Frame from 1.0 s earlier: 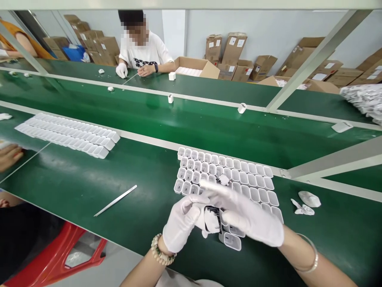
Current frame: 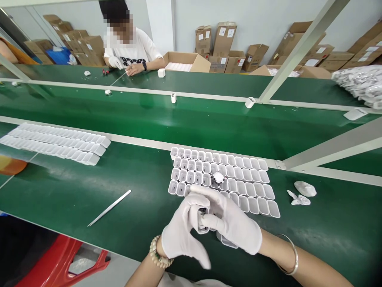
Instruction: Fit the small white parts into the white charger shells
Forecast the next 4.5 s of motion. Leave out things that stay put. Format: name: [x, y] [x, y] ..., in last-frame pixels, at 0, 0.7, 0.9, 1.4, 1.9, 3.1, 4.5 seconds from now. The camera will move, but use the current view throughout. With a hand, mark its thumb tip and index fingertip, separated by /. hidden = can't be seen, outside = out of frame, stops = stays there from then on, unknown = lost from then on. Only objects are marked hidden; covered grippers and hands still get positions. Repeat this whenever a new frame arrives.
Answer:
white charger shell with inserted part: [202, 220] [189, 211] [188, 209] [188, 208] [188, 209] [231, 141] [269, 150]
small white and black circuit part: [218, 178] [218, 178] [218, 178] [218, 178] [218, 178] [218, 178] [217, 191]
white charger shell: [207, 229] [207, 229] [207, 229] [207, 229] [207, 229] [207, 229] [197, 228]
right hand: [196, 219]/[190, 189] [204, 228]/[200, 225] [207, 233]/[202, 225] [209, 215]/[199, 209] [205, 216]/[197, 200] [227, 142]/[233, 131] [220, 205]/[205, 182]

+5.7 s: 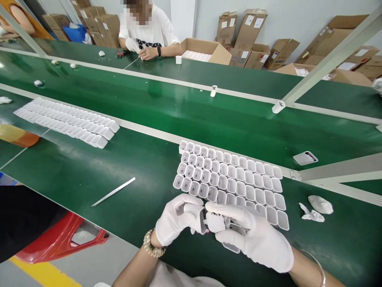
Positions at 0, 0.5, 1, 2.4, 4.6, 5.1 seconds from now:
white charger shell: [198, 220] [197, 217] [195, 215] [257, 158] outside outside
left hand: [195, 219]/[200, 208] [197, 213]/[199, 205] [198, 211]/[200, 204] [201, 212]/[205, 202] [175, 169]/[178, 158] [176, 169]/[178, 157]
right hand: [217, 235]/[209, 207] [216, 230]/[208, 204] [218, 226]/[207, 205] [243, 163]/[244, 157] unknown

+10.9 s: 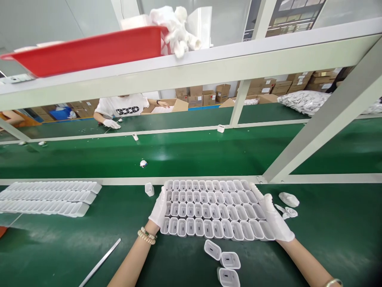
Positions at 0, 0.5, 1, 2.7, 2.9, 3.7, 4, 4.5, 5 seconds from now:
white charger shell: [213, 250] [213, 250] [213, 250] [213, 250] [213, 250] [214, 261] [196, 258] [184, 248] [185, 249]
small white and black circuit part: [143, 163] [143, 163] [143, 163] [143, 163] [143, 163] [155, 186] [165, 204] [181, 243] [185, 241]
left hand: [164, 189]/[173, 184] [162, 193]/[166, 188] [161, 205]/[169, 197] unknown

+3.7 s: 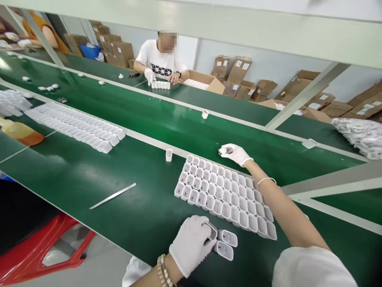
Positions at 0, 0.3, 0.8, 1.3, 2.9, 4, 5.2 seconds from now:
white charger shell: [210, 232] [203, 224] [200, 213] [200, 214] [200, 216] [239, 161] [271, 193]
small white and black circuit part: [210, 151] [228, 170] [222, 209] [216, 208] [206, 211] hidden hidden
left hand: [210, 240]/[212, 242] [214, 237]/[210, 224] [204, 217]/[206, 204] [204, 220]/[206, 203] [199, 213]/[206, 198] [149, 201]/[151, 188] [130, 195]/[133, 187]

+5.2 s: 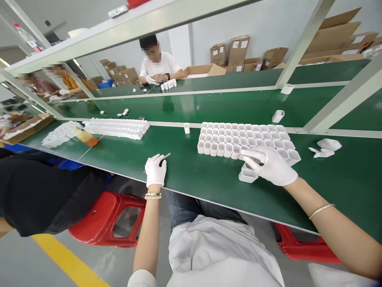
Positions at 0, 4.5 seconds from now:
left hand: [162, 162]/[163, 157] [189, 134]/[189, 132]

